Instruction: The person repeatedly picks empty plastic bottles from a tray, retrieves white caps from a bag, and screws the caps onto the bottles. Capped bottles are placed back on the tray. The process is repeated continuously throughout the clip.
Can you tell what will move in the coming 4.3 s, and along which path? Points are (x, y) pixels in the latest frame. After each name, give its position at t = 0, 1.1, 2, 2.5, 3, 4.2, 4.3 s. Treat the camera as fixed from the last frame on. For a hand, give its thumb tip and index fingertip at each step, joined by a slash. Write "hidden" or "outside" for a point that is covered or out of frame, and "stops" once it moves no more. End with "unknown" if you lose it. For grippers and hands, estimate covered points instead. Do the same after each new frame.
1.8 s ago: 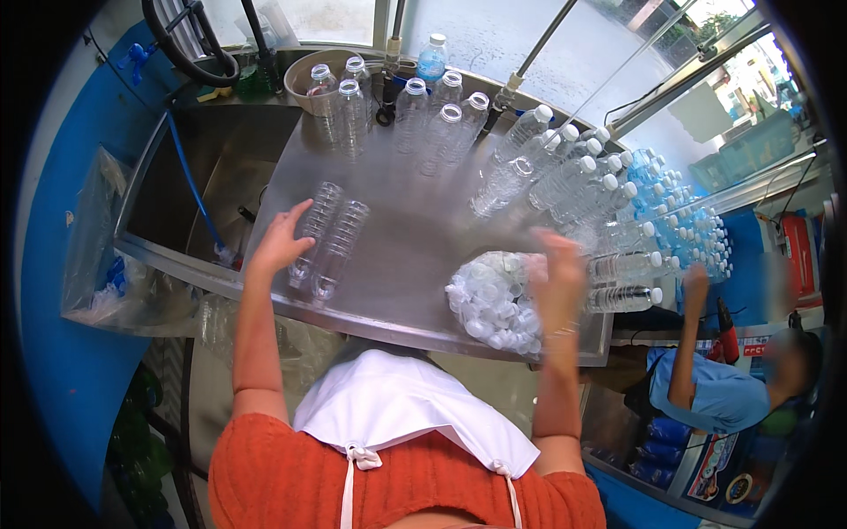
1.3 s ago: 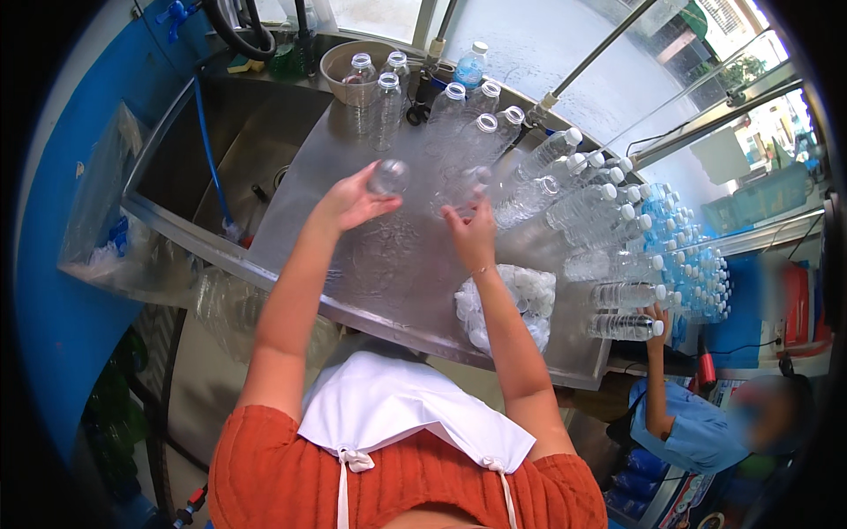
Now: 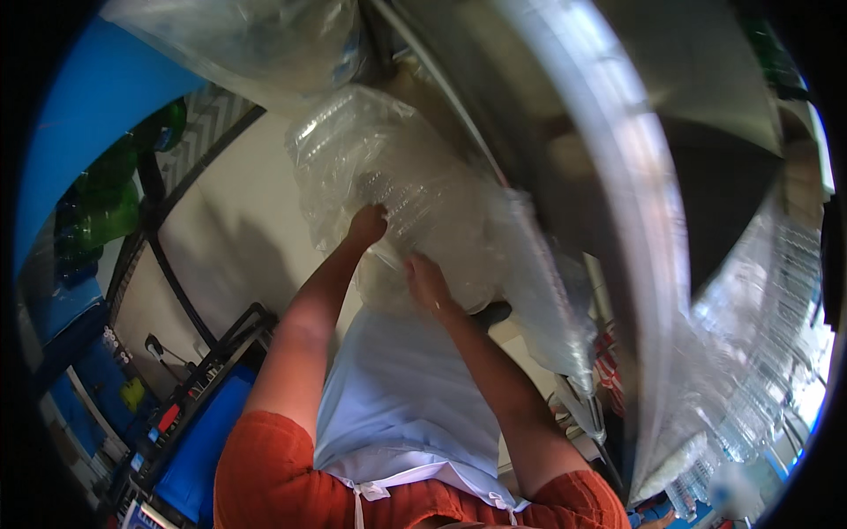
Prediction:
clear plastic bottle: (748, 401) (748, 401) (748, 401) (748, 401) (754, 400) (756, 419) (755, 419)
clear plastic bottle: hidden (419, 234) (739, 448) (746, 439) stops
clear plastic bottle: hidden hidden (702, 434) (723, 430) (742, 427) stops
clear plastic bottle: hidden hidden (760, 312) (736, 326) stops
clear plastic bottle: hidden hidden (742, 357) (714, 345) stops
left hand: (382, 221)/(385, 214) (409, 235)/(410, 209) (706, 382)/(740, 329) (739, 422)/(766, 403) (734, 408)/(767, 384) (737, 418)/(764, 390) (736, 419)/(762, 392)
right hand: (412, 271)/(410, 267) (427, 272)/(417, 243) (746, 437)/(747, 402) (745, 428)/(746, 428) (668, 450)/(672, 447) (750, 441)/(758, 430) (752, 447)/(761, 438)

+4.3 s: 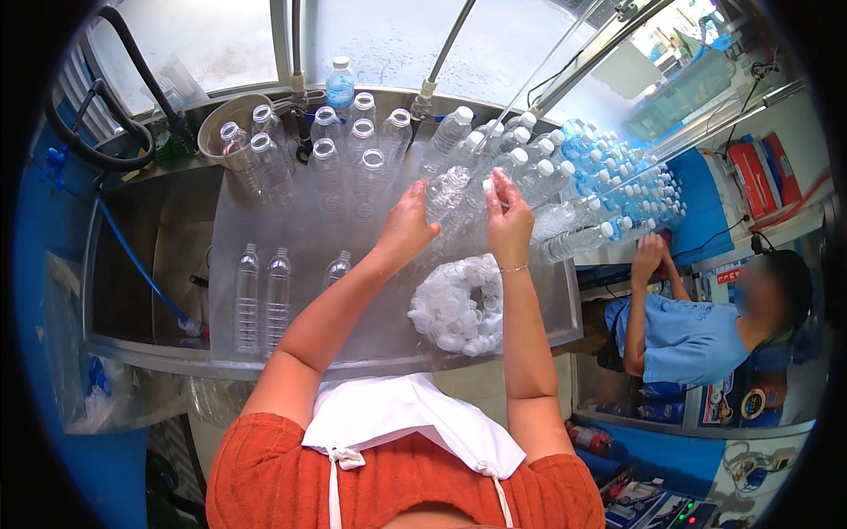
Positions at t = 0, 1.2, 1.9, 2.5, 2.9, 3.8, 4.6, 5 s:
clear plastic bottle: (445, 196) (337, 209) stops
clear plastic bottle: (474, 201) (434, 201) (455, 218) (433, 205) stops
clear plastic bottle: (335, 275) (335, 275) (333, 298) (368, 278) (497, 271) (541, 228) (552, 253) (562, 276)
white bottle cap: (488, 186) (333, 186) stops
left hand: (436, 226)/(422, 182) (352, 227)/(318, 199) (349, 310)/(325, 258) (373, 298)/(357, 240) (485, 260)/(488, 225) (468, 264)/(461, 231) (485, 265)/(483, 256) (536, 240)/(538, 222)
right hand: (492, 192)/(493, 173) (439, 203)/(457, 169) (457, 199)/(432, 207) (430, 206)/(457, 169) (507, 259)/(514, 231) (541, 221)/(563, 206) (543, 225)/(522, 229) (574, 237)/(553, 239)

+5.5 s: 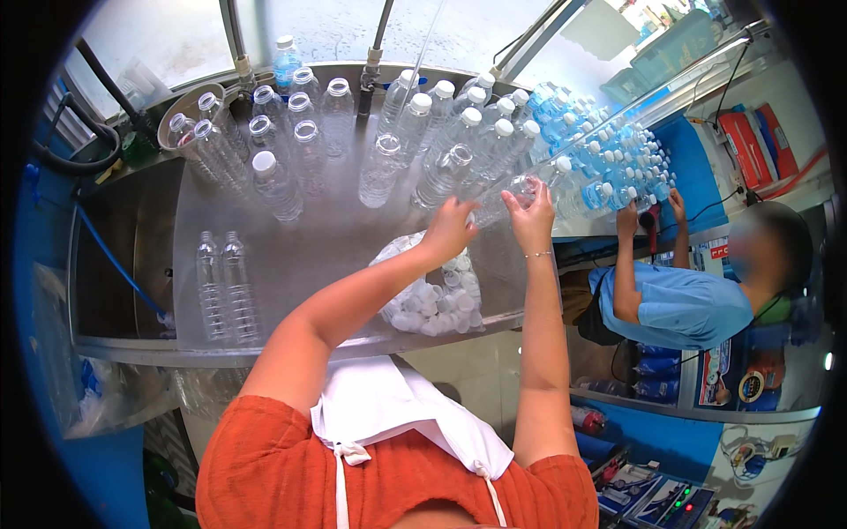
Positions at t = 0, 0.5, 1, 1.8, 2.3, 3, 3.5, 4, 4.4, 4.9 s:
clear plastic bottle: (277, 185) (277, 185) (277, 185) (277, 185) (277, 185) (284, 180) (344, 290) (340, 319) (367, 297) (542, 227)
clear plastic bottle: (443, 177) (443, 177) (457, 195) (378, 272) (375, 306) (542, 219) (508, 225) (508, 225) hidden hidden
white bottle cap: (263, 161) (263, 161) (263, 161) (263, 161) (263, 161) (279, 156) (356, 207) (397, 255) (411, 236) (577, 213)
white bottle cap: (471, 217) (465, 151) (476, 164) hidden hidden (576, 200) (545, 209) (545, 209) hidden hidden
left hand: (471, 228)/(478, 210) (461, 166)/(459, 133) (455, 226)/(441, 177) (370, 299)/(364, 262) (398, 331)/(403, 285) (305, 197)/(267, 178) (348, 316)/(374, 276) (321, 341)/(389, 327) (379, 319)/(381, 270) (381, 317)/(380, 287)
right hand: (504, 192)/(529, 177) (471, 165)/(484, 142) (485, 167)/(485, 149) (418, 214)/(428, 231) (431, 233)/(437, 244) (573, 193)/(591, 197) (397, 200)/(360, 189) (395, 240)/(398, 239) (408, 221)/(412, 236) (571, 199)/(579, 211)

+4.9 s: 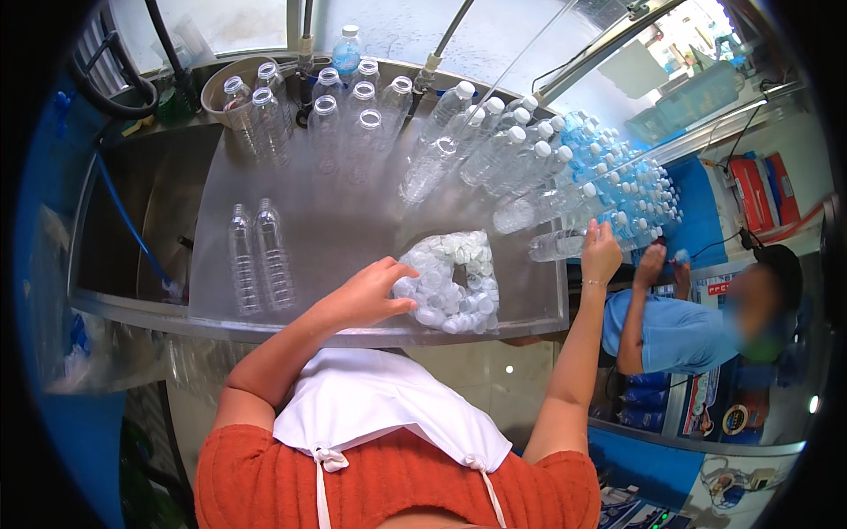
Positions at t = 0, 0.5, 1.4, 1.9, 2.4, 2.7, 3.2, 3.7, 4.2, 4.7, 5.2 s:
clear plastic bottle: (242, 259) (242, 259) (306, 140) hidden hidden hidden hidden hidden hidden hidden (304, 133)
clear plastic bottle: (274, 254) (274, 254) (350, 154) hidden hidden hidden hidden hidden hidden hidden (349, 144)
clear plastic bottle: hidden hidden hidden hidden hidden hidden hidden hidden hidden (165, 361) (213, 241)
clear plastic bottle: hidden hidden hidden hidden hidden hidden hidden hidden hidden (198, 384) (253, 251)
clear plastic bottle: hidden hidden hidden hidden hidden hidden hidden hidden hidden (245, 347) (309, 254)
clear plastic bottle: hidden hidden hidden hidden hidden hidden hidden (223, 354) (245, 375) (224, 411) (380, 288)
large clear plastic bag: hidden (217, 368) (217, 368) (217, 368) (229, 359) (235, 361) (234, 366) (231, 362) (211, 355) stops
left hand: (413, 307)/(413, 279) (261, 272)/(231, 265) (323, 170)/(289, 144) (262, 386)/(263, 381) (242, 366)/(239, 359) (231, 363)/(215, 358) (228, 367)/(216, 363) (227, 370)/(220, 367) (247, 377)/(232, 364) (207, 414)/(187, 389) (258, 259)/(232, 232)
right hand: (592, 221)/(597, 233) (466, 230)/(466, 212) (346, 181)/(375, 158) (287, 350)/(278, 352) (266, 368)/(262, 367) (282, 360)/(281, 361) (273, 358)/(267, 358) (215, 352)/(208, 340) (250, 385)/(240, 369) (249, 427)/(224, 381) (392, 254)/(408, 213)

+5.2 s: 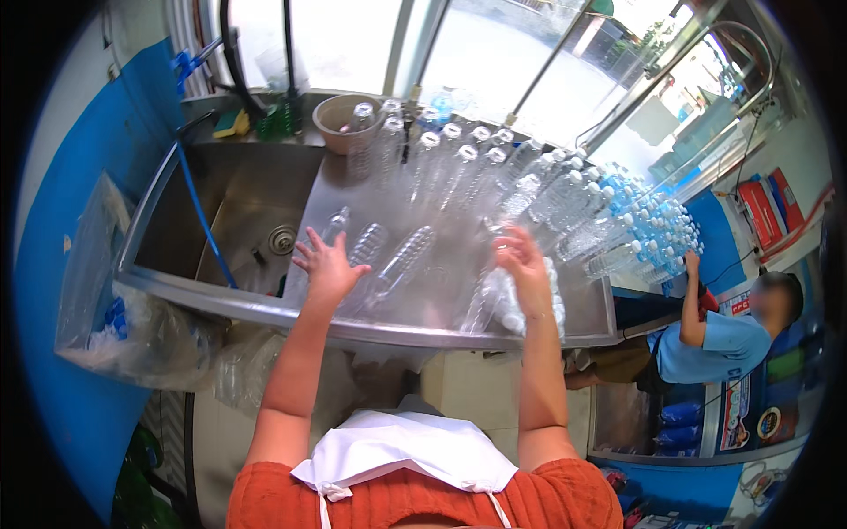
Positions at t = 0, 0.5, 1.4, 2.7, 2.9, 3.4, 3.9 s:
clear plastic bottle: (519, 198) (519, 198) (516, 199) (493, 205) (443, 198) (420, 190) (419, 191)
clear plastic bottle: (327, 238) (338, 260) stops
clear plastic bottle: (361, 255) (372, 268) stops
clear plastic bottle: (400, 264) (400, 264) (400, 264) (400, 264) (400, 264) (400, 264) (417, 276)
clear plastic bottle: (487, 284) (541, 204) (544, 202) (536, 200) (537, 207) (512, 205) (500, 228)
white bottle cap: hidden hidden hidden (510, 185) (458, 174) (433, 163) (431, 163)
left hand: (363, 264)/(340, 237) (507, 230)/(488, 190) (505, 227)/(494, 191) (488, 231)/(475, 197) (448, 223)/(426, 192) (423, 221)/(402, 192) (429, 283)/(432, 246)
right hand: (498, 256)/(507, 228) (541, 208)/(561, 196) (499, 219)/(492, 216) (529, 191)/(551, 173) (532, 200)/(563, 189) (522, 202)/(539, 180) (526, 201)/(522, 194)

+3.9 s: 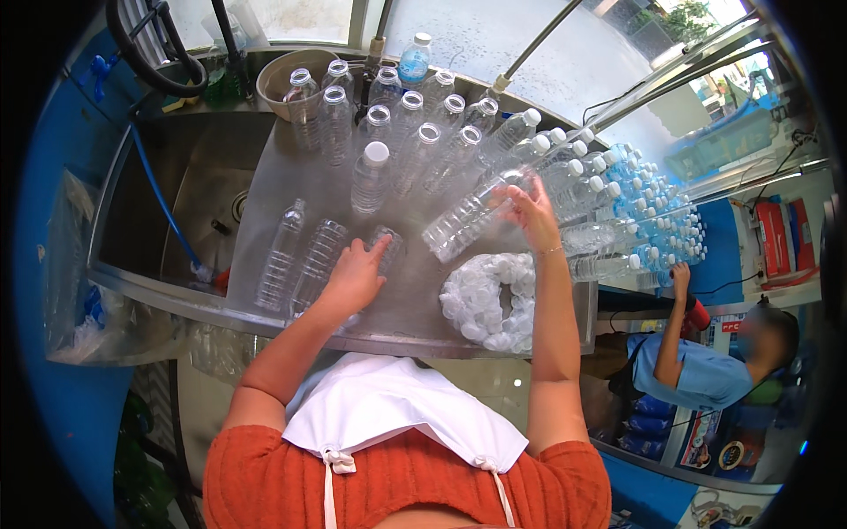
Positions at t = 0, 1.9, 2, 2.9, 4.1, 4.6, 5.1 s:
clear plastic bottle: (588, 239) (588, 239) (588, 239) (588, 239) (588, 239) (588, 239) (541, 223)
clear plastic bottle: (371, 268) (582, 242) (581, 243) (561, 263) (582, 243) (584, 242) (605, 237)
clear plastic bottle: (474, 217) (489, 192) stops
white bottle cap: hidden hidden hidden hidden (551, 248) (566, 196) (568, 207)
left hand: (382, 280)/(387, 237) (521, 241)/(515, 208) (513, 253)/(510, 220) (488, 304)/(490, 303) (551, 250)/(554, 238) (563, 208)/(571, 183) (535, 247)/(531, 197)
right hand: (508, 191)/(506, 178) (576, 233)/(610, 226) (577, 232)/(611, 222) (586, 228)/(577, 222) (574, 237)/(599, 226) (585, 227)/(615, 217) (563, 209)/(569, 192)

